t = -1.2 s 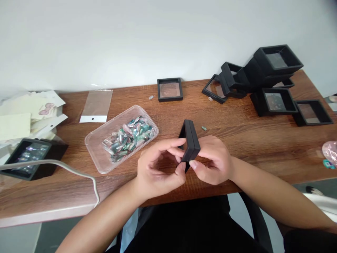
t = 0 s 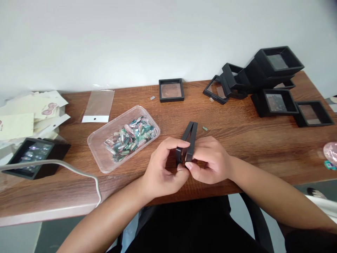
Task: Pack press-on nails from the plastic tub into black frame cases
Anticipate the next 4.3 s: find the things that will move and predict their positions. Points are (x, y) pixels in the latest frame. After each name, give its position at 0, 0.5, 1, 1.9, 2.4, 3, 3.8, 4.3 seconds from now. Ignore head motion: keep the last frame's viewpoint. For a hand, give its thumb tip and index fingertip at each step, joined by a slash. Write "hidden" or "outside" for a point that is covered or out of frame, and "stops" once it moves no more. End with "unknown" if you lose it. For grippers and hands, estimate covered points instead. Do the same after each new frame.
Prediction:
black hinged frame case: (187, 143) (203, 141) (212, 143) (203, 148) (200, 152) (195, 148) (190, 137) (189, 139)
left hand: (184, 167)/(188, 147) (182, 161)/(171, 139) (200, 175)/(203, 159) (198, 174)/(196, 151) (197, 172)/(194, 162) (198, 172)/(202, 154) (199, 175)/(200, 158) (134, 139)/(134, 126)
right hand: (187, 164)/(197, 169) (236, 135)/(238, 151) (238, 121)/(245, 133) (209, 130)/(222, 139) (205, 139)/(218, 146) (203, 138)/(210, 143) (196, 125)/(199, 126) (198, 128)/(203, 131)

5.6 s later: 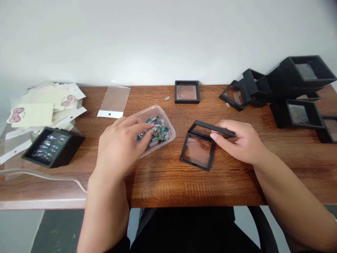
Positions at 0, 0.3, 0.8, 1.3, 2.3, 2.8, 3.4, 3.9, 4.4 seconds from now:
grey press-on nail with pink charm: hidden hidden hidden (151, 121) (202, 159) (201, 157) (204, 174) (203, 175) (206, 178)
left hand: (151, 130)/(151, 127) (149, 129)/(151, 125) (148, 132)/(153, 126) (148, 129)/(149, 126) (196, 164)/(200, 163) (195, 162)/(198, 161) (138, 124)/(144, 119) (200, 180)/(204, 174) (202, 181)/(203, 176)
right hand: (213, 135)/(219, 139) (213, 135)/(219, 139) (212, 137)/(219, 141) (212, 137)/(219, 141) (207, 162)/(207, 161) (208, 157)/(208, 160) (210, 169)/(213, 176) (210, 170)/(204, 170) (208, 168)/(201, 168)

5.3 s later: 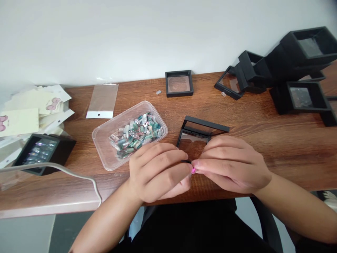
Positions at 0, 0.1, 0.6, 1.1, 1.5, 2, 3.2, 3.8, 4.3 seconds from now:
grey press-on nail with pink charm: (193, 171) (193, 169) (192, 160) (189, 147) (188, 144) (188, 141) (191, 141) hidden hidden
left hand: (187, 169)/(188, 168) (188, 171)/(191, 169) (187, 168)/(194, 166) (181, 155)/(190, 154) (184, 149)/(188, 143) (187, 151)/(190, 148) (199, 174)/(203, 169) (172, 152)/(176, 150) (141, 123)/(143, 113)
right hand: (199, 166)/(192, 167) (198, 165)/(193, 167) (199, 156)/(194, 157) (200, 148)/(194, 147) (212, 140)/(209, 140) (205, 148)/(203, 145) (195, 144)/(190, 139) (193, 144)/(190, 139) (193, 147)/(190, 143)

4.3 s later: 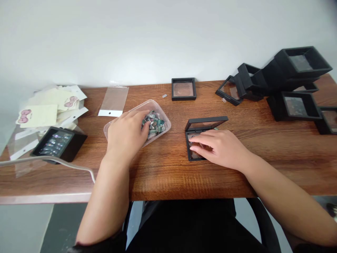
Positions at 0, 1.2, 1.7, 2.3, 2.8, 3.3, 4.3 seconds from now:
dark green press-on nail: hidden hidden (148, 119) (169, 129) (184, 141) (202, 155) (203, 159)
left hand: (148, 122)/(150, 113) (145, 125)/(145, 124) (144, 121)/(142, 120) (164, 133)/(167, 133) (192, 159)/(203, 158) (196, 161)/(196, 153) unknown
right hand: (194, 146)/(191, 143) (194, 147)/(191, 143) (195, 147)/(191, 142) (197, 148)/(193, 145) (198, 159)/(195, 148) (202, 160)/(200, 153) (210, 157)/(209, 160)

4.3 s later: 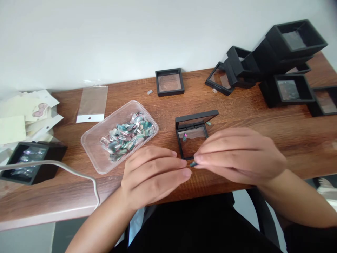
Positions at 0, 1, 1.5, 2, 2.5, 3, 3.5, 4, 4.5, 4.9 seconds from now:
grey press-on nail with pink charm: (185, 137) (185, 137) (185, 137) (185, 137) (185, 137) (185, 137) (186, 144) (187, 144) hidden hidden
dark green press-on nail: (193, 164) hidden hidden hidden (190, 135) (193, 138) (193, 139) (194, 139) (191, 140) (192, 146)
right hand: (202, 161)/(200, 166) (194, 139)/(190, 140) (190, 143)/(185, 140) (186, 140)/(194, 144) (189, 140)/(193, 138) (197, 140)/(192, 134) (196, 142)/(195, 138) (199, 140)/(206, 143) (194, 142)/(193, 141) (195, 138)/(191, 139)

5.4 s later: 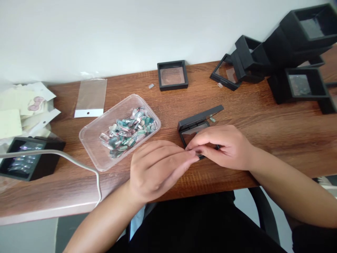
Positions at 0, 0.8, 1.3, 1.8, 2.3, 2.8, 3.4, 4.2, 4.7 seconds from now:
dark green press-on nail: (198, 153) hidden hidden hidden hidden hidden (203, 132) (192, 132) (185, 133)
left hand: (191, 161)/(196, 156) (188, 160)/(198, 155) (187, 158)/(196, 152) (185, 151)/(194, 145) (182, 150)/(185, 157) (185, 148)/(190, 147) (187, 150)/(186, 140) stops
right hand: (196, 146)/(189, 152) (196, 146)/(184, 146) (193, 142)/(186, 139) (194, 136)/(186, 138) (192, 138)/(187, 139) (190, 139)/(184, 138) (203, 137)/(199, 133) (198, 132)/(198, 135) (191, 134)/(202, 143)

